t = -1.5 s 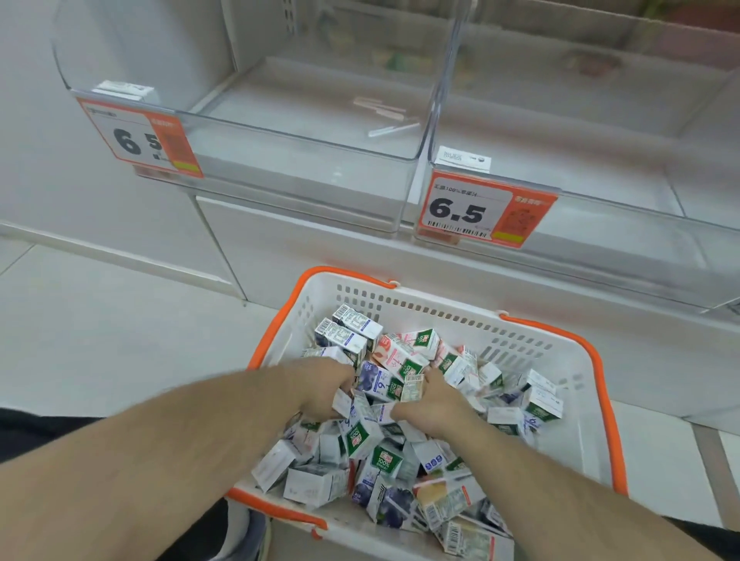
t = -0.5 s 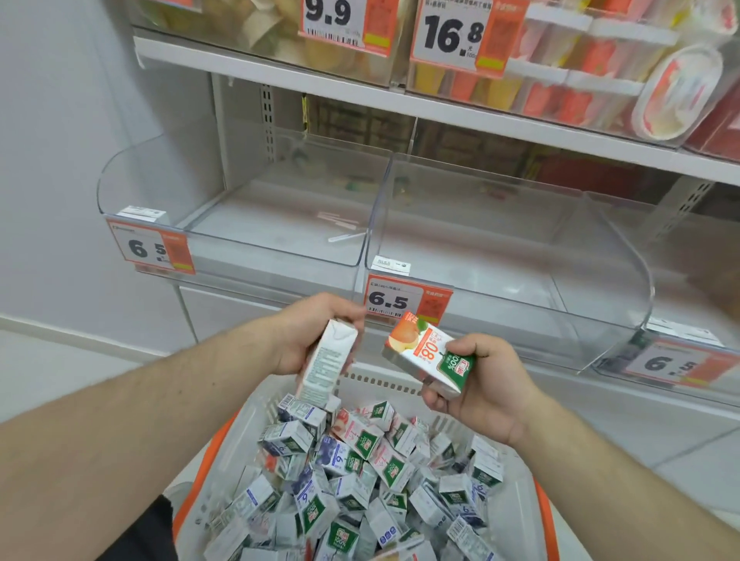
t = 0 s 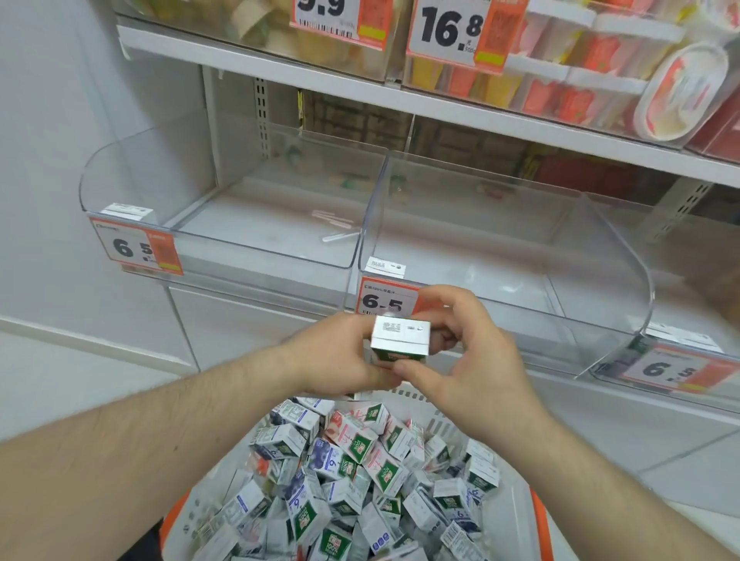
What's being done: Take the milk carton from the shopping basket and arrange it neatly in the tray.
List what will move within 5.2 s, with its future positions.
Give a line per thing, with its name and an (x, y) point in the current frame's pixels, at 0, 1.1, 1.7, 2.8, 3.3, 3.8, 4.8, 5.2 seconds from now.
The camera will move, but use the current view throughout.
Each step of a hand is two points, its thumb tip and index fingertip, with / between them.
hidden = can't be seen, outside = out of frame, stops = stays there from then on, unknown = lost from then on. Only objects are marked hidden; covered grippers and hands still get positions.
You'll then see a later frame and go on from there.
orange juice carton: (400, 340) (451, 251) (435, 278) (430, 283) (419, 284) stops
peach juice carton: hidden hidden (349, 302) (348, 297) (347, 308) (309, 311) (226, 210) (200, 215)
left hand: (404, 377)/(417, 346) (363, 302)/(367, 250) (363, 298)/(371, 251) (362, 298)/(372, 252) (363, 291)/(372, 240) (308, 236)/(332, 262) (246, 249)/(223, 200) (120, 217)/(122, 246)
right hand: (392, 367)/(413, 295) (469, 216)/(468, 243) (415, 267)/(425, 281) (403, 274)/(410, 285) (402, 266)/(401, 294) (351, 237)/(343, 250) (234, 229)/(222, 186) (204, 212)/(201, 198)

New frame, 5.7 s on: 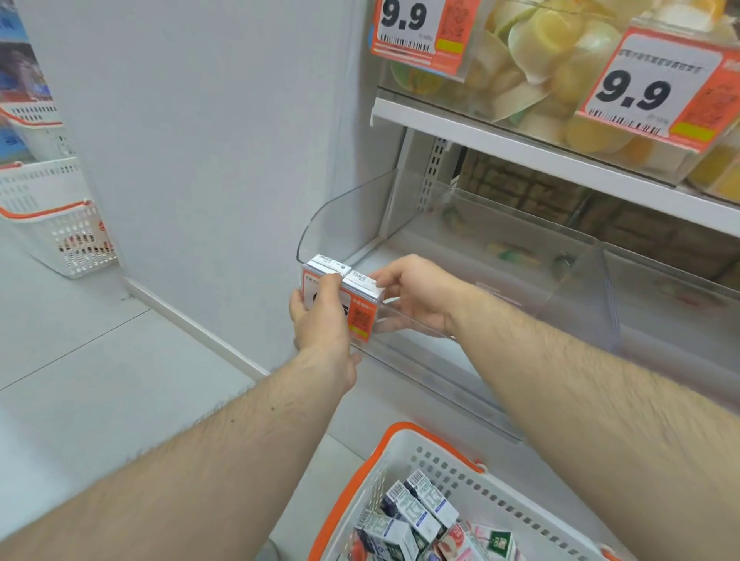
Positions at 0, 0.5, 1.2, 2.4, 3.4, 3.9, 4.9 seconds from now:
left hand: (339, 277)/(310, 283) (345, 277)/(319, 288) (481, 523)/(479, 520) (518, 545)/(526, 539) outside outside outside
right hand: (379, 295)/(358, 293) (369, 291)/(373, 299) (507, 510)/(504, 526) outside outside outside outside

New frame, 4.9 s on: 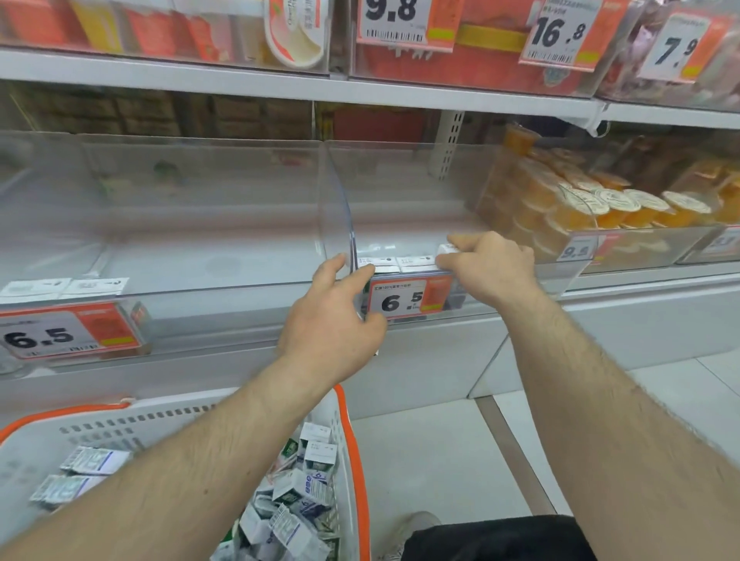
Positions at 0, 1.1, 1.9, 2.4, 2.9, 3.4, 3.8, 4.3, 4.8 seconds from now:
grape juice carton: (365, 308) (348, 333) (435, 241) (491, 253) (481, 286) (479, 282) stops
peach juice carton: (165, 483) (165, 483) (165, 483) (165, 483) (165, 483) (165, 483) (165, 483) (165, 483) (178, 467)
left hand: (372, 306)/(371, 255) (321, 250)/(335, 263) (408, 290)/(394, 251) (373, 310)/(374, 274) (363, 312)/(369, 274) (368, 308)/(370, 237) (228, 404)/(241, 353) (161, 512)/(169, 487) (164, 511)/(194, 464)
right hand: (442, 253)/(448, 236) (340, 315)/(339, 297) (452, 209)/(449, 214) (474, 238)/(485, 215) (475, 242)/(465, 251) (457, 224)/(455, 228) (253, 352)/(261, 357) (259, 473)/(262, 473) (185, 487)/(245, 440)

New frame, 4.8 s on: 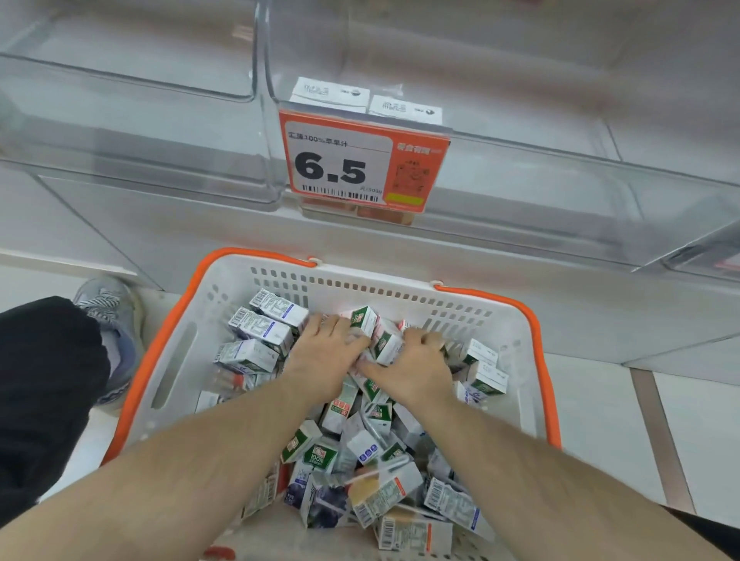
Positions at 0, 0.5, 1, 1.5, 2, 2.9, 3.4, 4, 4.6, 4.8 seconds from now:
peach juice carton: (407, 335) (404, 348) (459, 362) (511, 252) (441, 256) outside outside (10, 92) (4, 101) (4, 96)
peach juice carton: (345, 338) (344, 344) (348, 351) (307, 381) (308, 359) (41, 214) (65, 200) (104, 231) (105, 225) (109, 224)
left hand: (329, 372)/(357, 339) (350, 315)/(345, 305) (347, 305)/(345, 307) (380, 319)/(387, 295) (406, 276)/(415, 265) outside outside/(12, 98) outside/(82, 157) outside/(86, 143) outside/(82, 138)
right hand: (357, 361)/(405, 334) (426, 350)/(418, 329) (483, 347)/(478, 335) (537, 228)/(539, 232) (456, 231)/(433, 228) outside outside outside/(17, 74) outside/(19, 94) outside/(26, 92)

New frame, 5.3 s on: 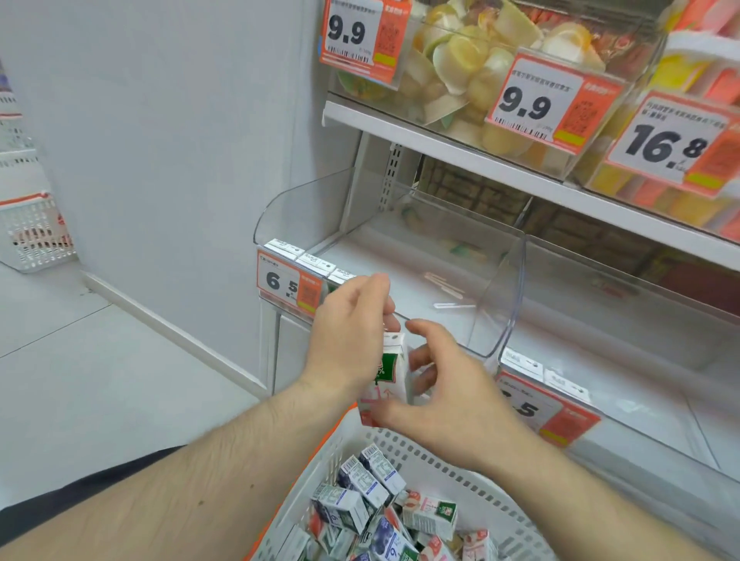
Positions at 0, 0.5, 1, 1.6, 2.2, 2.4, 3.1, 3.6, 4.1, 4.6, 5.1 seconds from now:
peach juice carton: (387, 372) (426, 303) (396, 305) (374, 320) (370, 314) stops
peach juice carton: outside outside outside outside outside outside outside outside (468, 555) (575, 541) (597, 514)
grape juice carton: (363, 482) (363, 482) (363, 482) (363, 482) (363, 482) (363, 482) (363, 482) (364, 486) (376, 486) (478, 477) (483, 488)
left hand: (385, 276)/(392, 306) (368, 268)/(376, 280) (320, 288)/(333, 307) (355, 286)/(347, 307) (406, 341)/(360, 346) (443, 413)/(414, 393) (370, 537)/(380, 516) (335, 528)/(366, 490) (376, 506)/(376, 484) (491, 441)/(493, 448) (518, 450)/(529, 458)
right hand: (364, 409)/(389, 324) (407, 325)/(433, 293) (398, 310)/(408, 295) (390, 309)/(379, 312) (400, 292)/(410, 307) (419, 346)/(422, 359) (463, 530)/(456, 547) outside outside/(489, 542) outside/(606, 540) (626, 521)/(623, 514)

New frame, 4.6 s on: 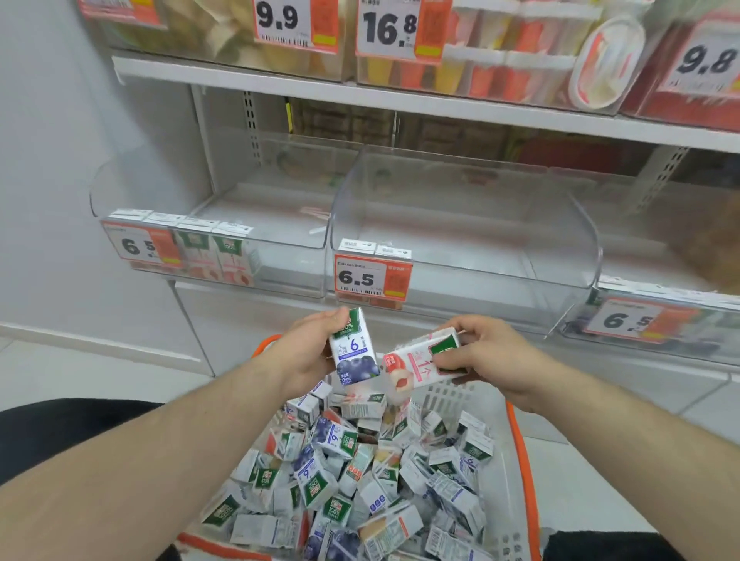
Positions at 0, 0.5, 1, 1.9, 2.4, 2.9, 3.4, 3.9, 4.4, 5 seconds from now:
peach juice carton: (422, 360) (427, 334) (377, 313) (280, 256) (276, 260) (276, 258) (276, 258) (276, 258) (276, 258) hidden
grape juice carton: (353, 346) (339, 345) (288, 340) (241, 311) (248, 310) (260, 296) (309, 302) (425, 299) (567, 314) outside
left hand: (348, 313)/(356, 320) (352, 307)/(362, 309) (319, 299)/(340, 289) (221, 241)/(246, 267) (228, 242)/(251, 269) (232, 233)/(252, 250) (278, 233)/(295, 250) (431, 316)/(432, 306) (587, 333)/(582, 325) (623, 328)/(639, 280)
right hand: (436, 367)/(432, 347) (434, 327)/(430, 323) (379, 288)/(375, 302) (272, 238)/(278, 242) (270, 237)/(267, 250) (265, 207)/(271, 196) (296, 301)/(305, 284) (431, 285)/(430, 288) (572, 279)/(572, 294) outside

